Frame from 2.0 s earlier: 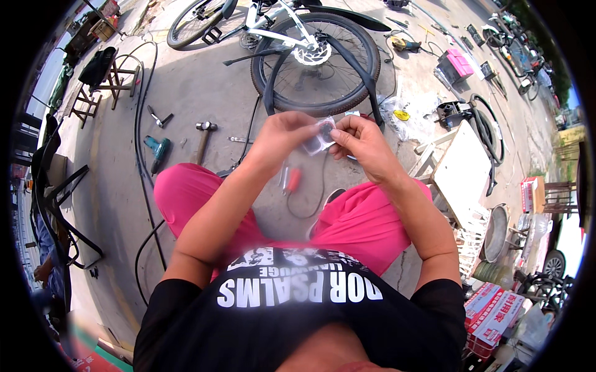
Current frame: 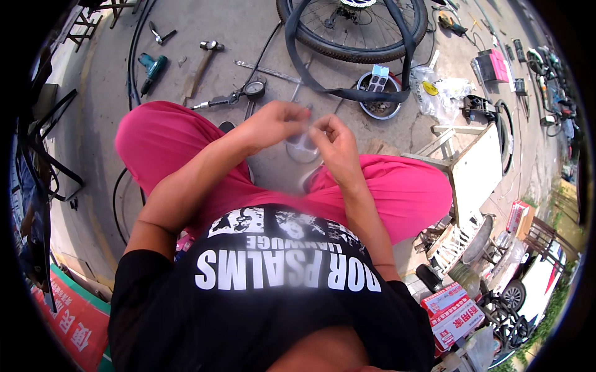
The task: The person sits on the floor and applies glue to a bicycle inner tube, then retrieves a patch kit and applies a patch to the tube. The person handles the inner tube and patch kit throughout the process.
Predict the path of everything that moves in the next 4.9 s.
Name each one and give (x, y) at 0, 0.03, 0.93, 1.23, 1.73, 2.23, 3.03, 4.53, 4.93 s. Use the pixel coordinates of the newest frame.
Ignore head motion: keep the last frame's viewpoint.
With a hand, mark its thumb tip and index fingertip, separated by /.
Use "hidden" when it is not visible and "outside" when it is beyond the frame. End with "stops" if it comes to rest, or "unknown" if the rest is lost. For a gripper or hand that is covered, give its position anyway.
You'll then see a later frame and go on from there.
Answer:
small black tire patch on foil: hidden hidden (344, 111) (325, 123) (338, 122) (332, 119) (336, 124) hidden (401, 138)
small black tire patch on foil: hidden hidden (289, 108) (299, 105) (296, 109) (299, 110) (303, 118) (309, 114) (400, 96)
left hand: (306, 127)/(306, 130) (306, 126)/(306, 130) (293, 92)/(293, 96) (300, 98)/(304, 91) (298, 105)/(302, 87) (299, 107)/(303, 90) (303, 116)/(305, 109) (309, 106)/(312, 103) (293, 127)/(291, 128)
right hand: (311, 131)/(313, 130) (311, 130)/(312, 130) (348, 100)/(344, 100) (328, 107)/(321, 102) (320, 111)/(321, 105) (333, 102)/(322, 101) (315, 118)/(317, 115) (320, 129)/(318, 120) (402, 112)/(397, 111)

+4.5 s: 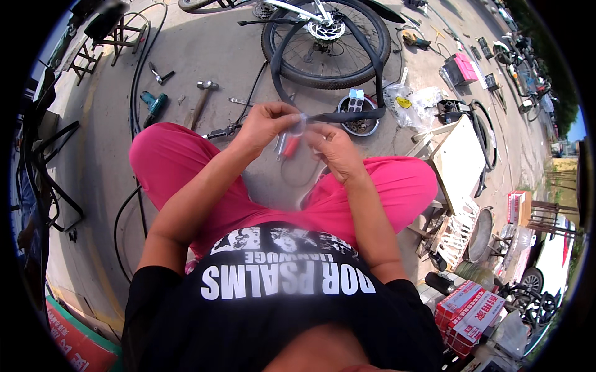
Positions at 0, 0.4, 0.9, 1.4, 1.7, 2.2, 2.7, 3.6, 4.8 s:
black bicycle inner tube: (337, 117) (337, 117) (337, 117) (337, 117) (337, 117) (337, 117) (337, 117) (337, 117) (356, 119)
small black tire patch on foil: hidden (374, 127) (393, 114) (416, 124) (339, 150) (304, 185) (448, 179) (447, 162) (446, 160)
small black tire patch on foil: (298, 124) (366, 92) (392, 85) (425, 94) (343, 125) (307, 164) (461, 160) (447, 156) (446, 156)
left hand: (297, 116)/(299, 115) (285, 144)/(284, 147) (252, 169)/(265, 175) (272, 124)/(291, 132) (266, 128)/(285, 139) (264, 130)/(283, 141) (225, 121)/(244, 128) (307, 111)/(309, 118) (341, 119)/(338, 118)
right hand: (308, 135)/(306, 130) (370, 106)/(367, 107) (396, 94)/(391, 94) (422, 106)/(416, 104) (344, 134)/(342, 137) (306, 171)/(304, 174) (459, 165)/(455, 165) (456, 157)/(459, 152) (375, 114)/(374, 115)

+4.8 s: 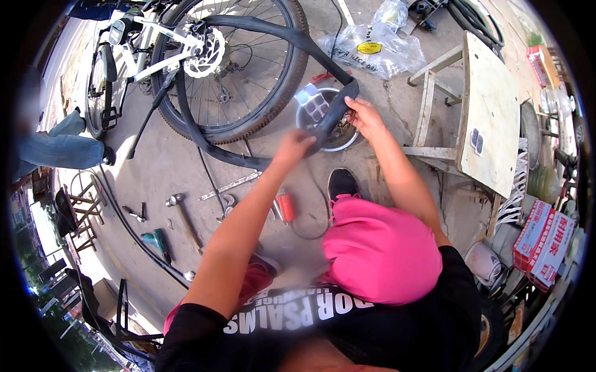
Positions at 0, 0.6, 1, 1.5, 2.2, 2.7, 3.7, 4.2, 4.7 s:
black bicycle inner tube: (328, 122) (315, 160) (313, 165) (309, 164) (304, 168) (303, 166) (303, 168) (304, 168) (311, 167)
left hand: (311, 140)/(307, 139) (293, 190)/(286, 184) (294, 188)/(289, 194) (293, 189)/(280, 192) (287, 189)/(281, 191) (278, 175)/(286, 188) (284, 183)/(284, 187) (287, 188)/(277, 190) (290, 182)/(289, 188)
right hand: (345, 99)/(345, 100) (329, 131)/(328, 124) (335, 135)/(332, 124) (333, 139)/(327, 119) (329, 138)/(323, 125) (326, 133)/(328, 131) (328, 136)/(328, 128) (327, 141)/(327, 130) (330, 141)/(333, 127)

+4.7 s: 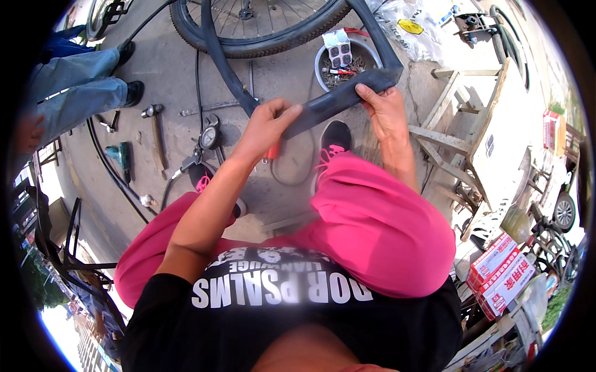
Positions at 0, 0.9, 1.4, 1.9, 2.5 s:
black bicycle inner tube: (330, 103) (348, 78) (349, 83) (338, 91) (338, 91)
left hand: (301, 112)/(295, 118) (321, 81)/(320, 88) (315, 82)/(311, 76) (266, 152)/(275, 133) (247, 218)/(276, 195)
right hand: (359, 85)/(364, 75) (377, 55)/(372, 57) (380, 56)/(383, 60) (367, 98)/(366, 90) (416, 151)/(408, 132)

